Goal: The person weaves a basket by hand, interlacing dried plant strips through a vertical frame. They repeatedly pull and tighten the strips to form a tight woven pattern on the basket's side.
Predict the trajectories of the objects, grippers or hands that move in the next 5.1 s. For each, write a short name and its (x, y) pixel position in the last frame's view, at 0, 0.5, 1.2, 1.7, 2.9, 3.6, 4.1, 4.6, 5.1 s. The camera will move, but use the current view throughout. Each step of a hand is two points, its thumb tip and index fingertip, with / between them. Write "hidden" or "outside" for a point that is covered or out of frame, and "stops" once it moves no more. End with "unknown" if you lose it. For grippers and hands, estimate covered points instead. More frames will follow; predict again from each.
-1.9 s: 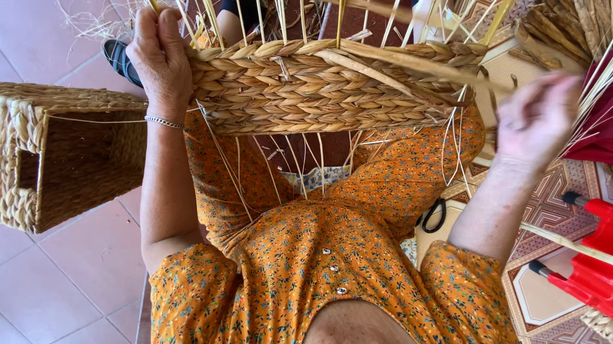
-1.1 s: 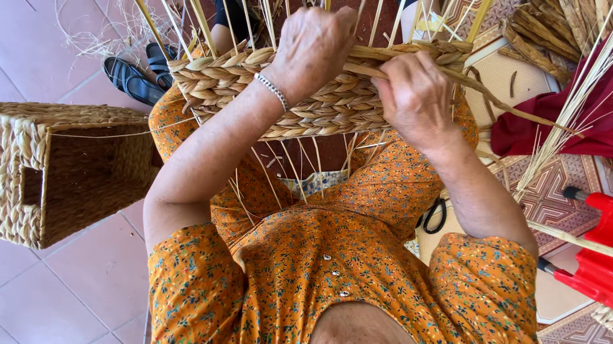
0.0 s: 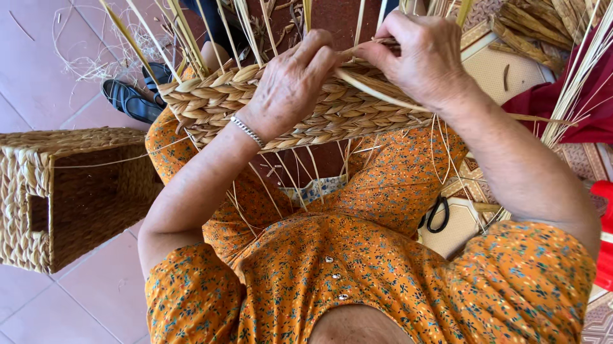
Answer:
unfinished woven basket with upright stakes: (311, 97) (310, 94) (347, 72) (348, 67) (330, 75) (316, 81) (312, 82) (313, 88) (311, 87)
bunch of dried weaving strips: (378, 62) (391, 69) (413, 82) (412, 86) (404, 82) (428, 75) (388, 80) (391, 45) (401, 56)
dried brown plant strip: hidden hidden hidden (537, 38) (527, 17) (423, 30) (397, 33) hidden hidden
left hand: (331, 70)/(330, 61) (338, 41)/(327, 4) (346, 43)/(338, 44) (341, 52)/(338, 47) (334, 42)/(331, 34) (327, 68)/(321, 70) (320, 33)/outside (349, 78)/(353, 52) (349, 49)/(351, 39)
right hand: (359, 53)/(381, 45) (418, 61)/(427, 68) (532, 45)/(524, 56) (541, 31)/(539, 26) (529, 20)/(526, 13) (346, 52)/(351, 51) (382, 88)/(393, 78) (414, 13)/outside (421, 45)/(431, 33)

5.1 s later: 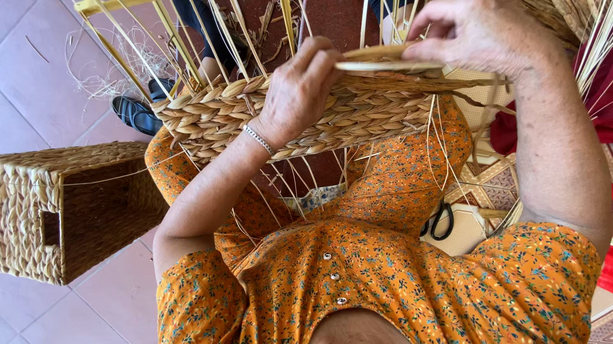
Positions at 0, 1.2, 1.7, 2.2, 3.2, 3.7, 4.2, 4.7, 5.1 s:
bunch of dried weaving strips: (393, 65) (400, 72) (402, 83) (389, 33) (386, 56) (414, 51) (389, 54) (412, 69) (427, 79)
left hand: (334, 65)/(335, 56) (331, 44)/(338, 31) (344, 44)/(347, 38) (368, 78)/(355, 61) (352, 37)/(342, 28) (363, 28)/(365, 19) (373, 77)/(381, 44) (384, 60)/(381, 49) (380, 59)/(381, 46)
right hand: (409, 56)/(418, 42) (418, 83)/(432, 77) (427, 93)/(435, 96) (426, 7)/outside (375, 58)/(395, 52) (392, 73)/(397, 62) (396, 34)/(403, 33) (402, 36)/(411, 24) (398, 54)/(408, 38)

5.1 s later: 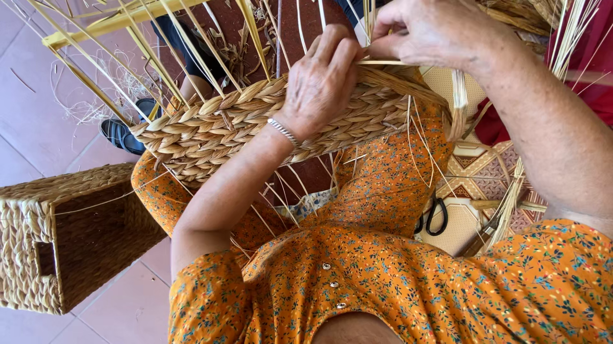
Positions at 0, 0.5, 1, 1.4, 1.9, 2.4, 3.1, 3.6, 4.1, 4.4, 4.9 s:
unfinished woven basket with upright stakes: (276, 115) (277, 115) (303, 102) (316, 97) (299, 97) (286, 103) (281, 103) (285, 101) (280, 105) stops
bunch of dried weaving strips: (402, 78) (405, 80) (425, 90) (439, 86) (433, 80) (459, 89) (403, 73) (400, 39) (421, 39) (417, 52) (411, 66)
dried brown plant strip: hidden hidden hidden (482, 38) (515, 31) (478, 50) (439, 31) hidden hidden hidden hidden
left hand: (354, 64)/(353, 52) (346, 36)/(340, 22) (343, 47)/(345, 37) (349, 53)/(353, 42) (349, 57)/(350, 49) (343, 81)/(342, 75) (340, 34)/(344, 15) (361, 66)/(373, 33) (368, 48)/(370, 29) (367, 56)/(365, 43) (364, 34)/(357, 24)
right hand: (371, 57)/(379, 41) (395, 71)/(405, 66) (508, 67)/(501, 74) (476, 40)/(478, 37) (513, 1)/(502, 12) (362, 56)/(381, 53) (401, 82)/(413, 71) (417, 15)/(427, 6) (434, 13)/(439, 17) (407, 42)/(419, 24) (402, 52)/(413, 47)

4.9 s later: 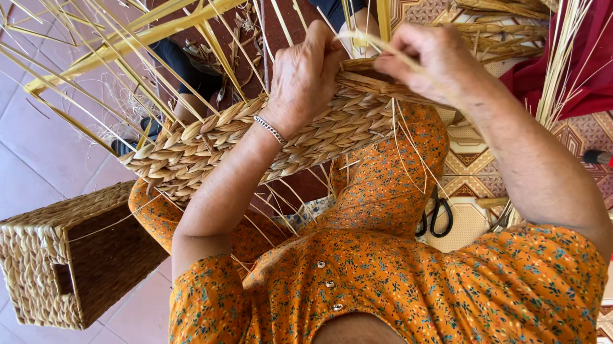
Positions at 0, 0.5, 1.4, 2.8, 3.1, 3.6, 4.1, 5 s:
unfinished woven basket with upright stakes: (263, 128) (262, 125) (256, 124) (262, 123) (266, 120) (262, 123) (275, 118) (269, 122)
bunch of dried weaving strips: (388, 76) (392, 68) (409, 35) (451, 30) (436, 25) (407, 66) (436, 29) (439, 27)
left hand: (337, 49)/(328, 41) (329, 45)/(342, 18) (368, 59)/(353, 53) (349, 36)/outside (353, 34)/outside (349, 36)/(358, 24) (386, 50)/(382, 33) (373, 46)/(361, 59)
right hand: (377, 63)/(389, 57) (397, 97)/(409, 72) (424, 18)/(430, 19) (589, 38)/outside (426, 56)/(431, 48) (412, 104)/(415, 95) unknown

